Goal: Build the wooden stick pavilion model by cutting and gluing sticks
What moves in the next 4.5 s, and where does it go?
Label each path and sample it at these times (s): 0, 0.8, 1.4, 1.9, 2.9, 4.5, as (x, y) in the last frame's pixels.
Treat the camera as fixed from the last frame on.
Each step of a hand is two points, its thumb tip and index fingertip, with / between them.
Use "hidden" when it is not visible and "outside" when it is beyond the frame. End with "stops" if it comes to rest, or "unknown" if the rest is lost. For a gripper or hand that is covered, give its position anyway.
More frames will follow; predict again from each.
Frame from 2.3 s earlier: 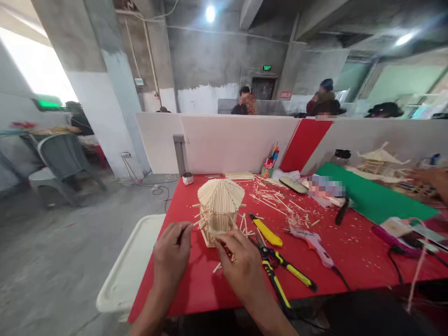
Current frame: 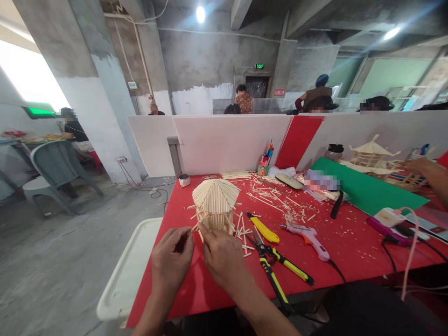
thin wooden stick: (197, 225) (188, 228) (234, 258) (235, 250) (241, 258) (195, 220)
yellow and black cutting pliers: (267, 256) (267, 256) (267, 256) (275, 261) (264, 286) (248, 292)
left hand: (190, 234)/(193, 232) (178, 240)/(181, 237) (227, 265)/(229, 269) (237, 256)/(233, 264) (244, 264)/(240, 268) (192, 225)/(188, 234)
right hand: (206, 241)/(197, 222) (204, 243)/(200, 224) (247, 259)/(246, 242) (297, 289)/(290, 255) outside/(268, 276) outside/(242, 291)

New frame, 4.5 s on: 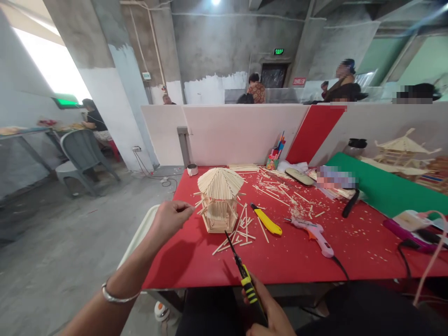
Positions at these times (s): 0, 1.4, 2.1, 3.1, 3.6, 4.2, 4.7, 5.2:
thin wooden stick: (198, 204) (202, 208) (200, 203) (235, 242) (248, 248) (242, 246) (241, 248) (240, 250)
yellow and black cutting pliers: (244, 273) (245, 280) (243, 280) (250, 273) (255, 277) (249, 278) (248, 280) (247, 282)
left hand: (195, 209)/(191, 217) (200, 208)/(196, 217) (196, 209)/(191, 219) (233, 242)/(225, 254) (250, 252)/(244, 265) (246, 250)/(239, 266) (244, 250)/(240, 264) (242, 255)/(238, 271)
right hand: (259, 333)/(239, 272) (252, 330)/(243, 276) (255, 333)/(239, 276) (254, 325)/(241, 282) outside/(243, 291) (244, 330)/(237, 279) outside/(235, 292) (239, 330)/(238, 287)

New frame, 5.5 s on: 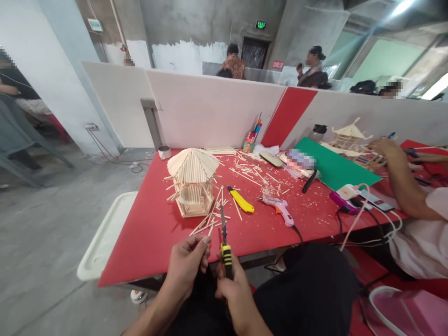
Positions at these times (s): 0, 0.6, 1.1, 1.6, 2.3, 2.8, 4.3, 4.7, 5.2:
thin wooden stick: (211, 231) (171, 196) (176, 194) (173, 197) (169, 198) (170, 198) (176, 195) stops
yellow and black cutting pliers: (226, 251) (234, 225) (238, 224) stops
left hand: (214, 236)/(211, 246) (163, 200)/(160, 213) (166, 197)/(167, 208) (171, 196)/(166, 209) (170, 201)/(169, 208) (166, 201)/(168, 208) (165, 202)/(168, 208) (168, 204)/(167, 207) (171, 202)/(169, 205)
right hand: (221, 288)/(218, 265) (234, 232)/(240, 220) (198, 227)/(186, 203) (186, 214)/(176, 191) (185, 215)/(176, 191) (186, 215)/(175, 191) (185, 221)/(183, 226) (216, 223)/(210, 221) (281, 219)/(286, 217)

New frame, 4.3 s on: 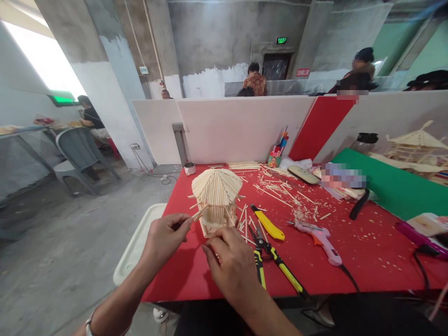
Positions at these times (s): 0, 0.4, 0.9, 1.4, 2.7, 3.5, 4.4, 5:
thin wooden stick: (200, 213) (199, 214) (199, 213) (201, 213) (190, 214) stops
pink hot glue gun: (319, 235) (319, 235) (319, 234) (307, 225) (219, 218) stops
right hand: (209, 244)/(206, 248) (241, 249)/(235, 245) (323, 251)/(330, 248) (310, 245)/(314, 235) (225, 229)/(234, 222) stops

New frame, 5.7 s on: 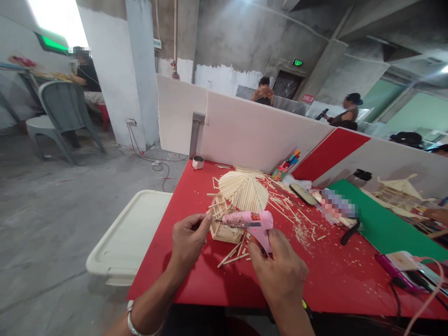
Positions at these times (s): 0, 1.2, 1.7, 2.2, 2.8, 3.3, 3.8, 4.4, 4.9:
thin wooden stick: (214, 213) (220, 215) stops
pink hot glue gun: (255, 224) (254, 227) (257, 229) (255, 226) (254, 230) (265, 233) (277, 241) (268, 235) (264, 230)
left hand: (212, 215)/(212, 226) (213, 216)/(214, 230) (215, 218)/(216, 230) (218, 218)/(220, 224) (213, 222)/(216, 213) (194, 214)/(186, 219) (191, 229)/(188, 246) (214, 215)/(214, 219) (210, 223)/(218, 215)
right hand: (257, 236)/(263, 229) (259, 234)/(264, 226) (260, 235)/(267, 227) (258, 233)/(264, 227) (256, 236)/(262, 222) (264, 238)/(270, 230) (268, 244)/(275, 240) (263, 241)/(268, 233) (259, 237)/(264, 230)

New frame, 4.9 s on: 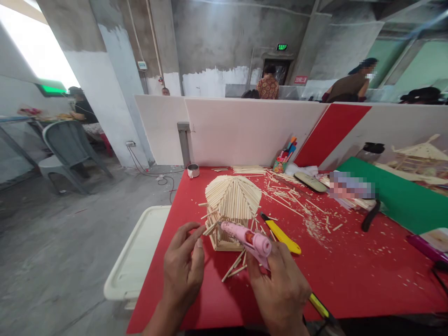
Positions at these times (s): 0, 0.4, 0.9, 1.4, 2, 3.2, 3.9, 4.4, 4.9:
pink hot glue gun: (252, 242) (254, 242) (279, 248) (326, 249) (339, 251) stops
left hand: (199, 240)/(208, 228) (191, 237)/(192, 229) (191, 244)/(193, 241) (187, 241)/(188, 240) (199, 237)/(202, 237) (204, 242)/(207, 235) (209, 240)/(208, 236) (210, 241)/(209, 235) (197, 219)/(208, 219)
right hand: (254, 247)/(259, 238) (254, 248)/(259, 236) (264, 258)/(276, 248) (328, 254)/(335, 262) (229, 269)/(220, 245) (223, 245)/(217, 223) (223, 240)/(214, 221) stops

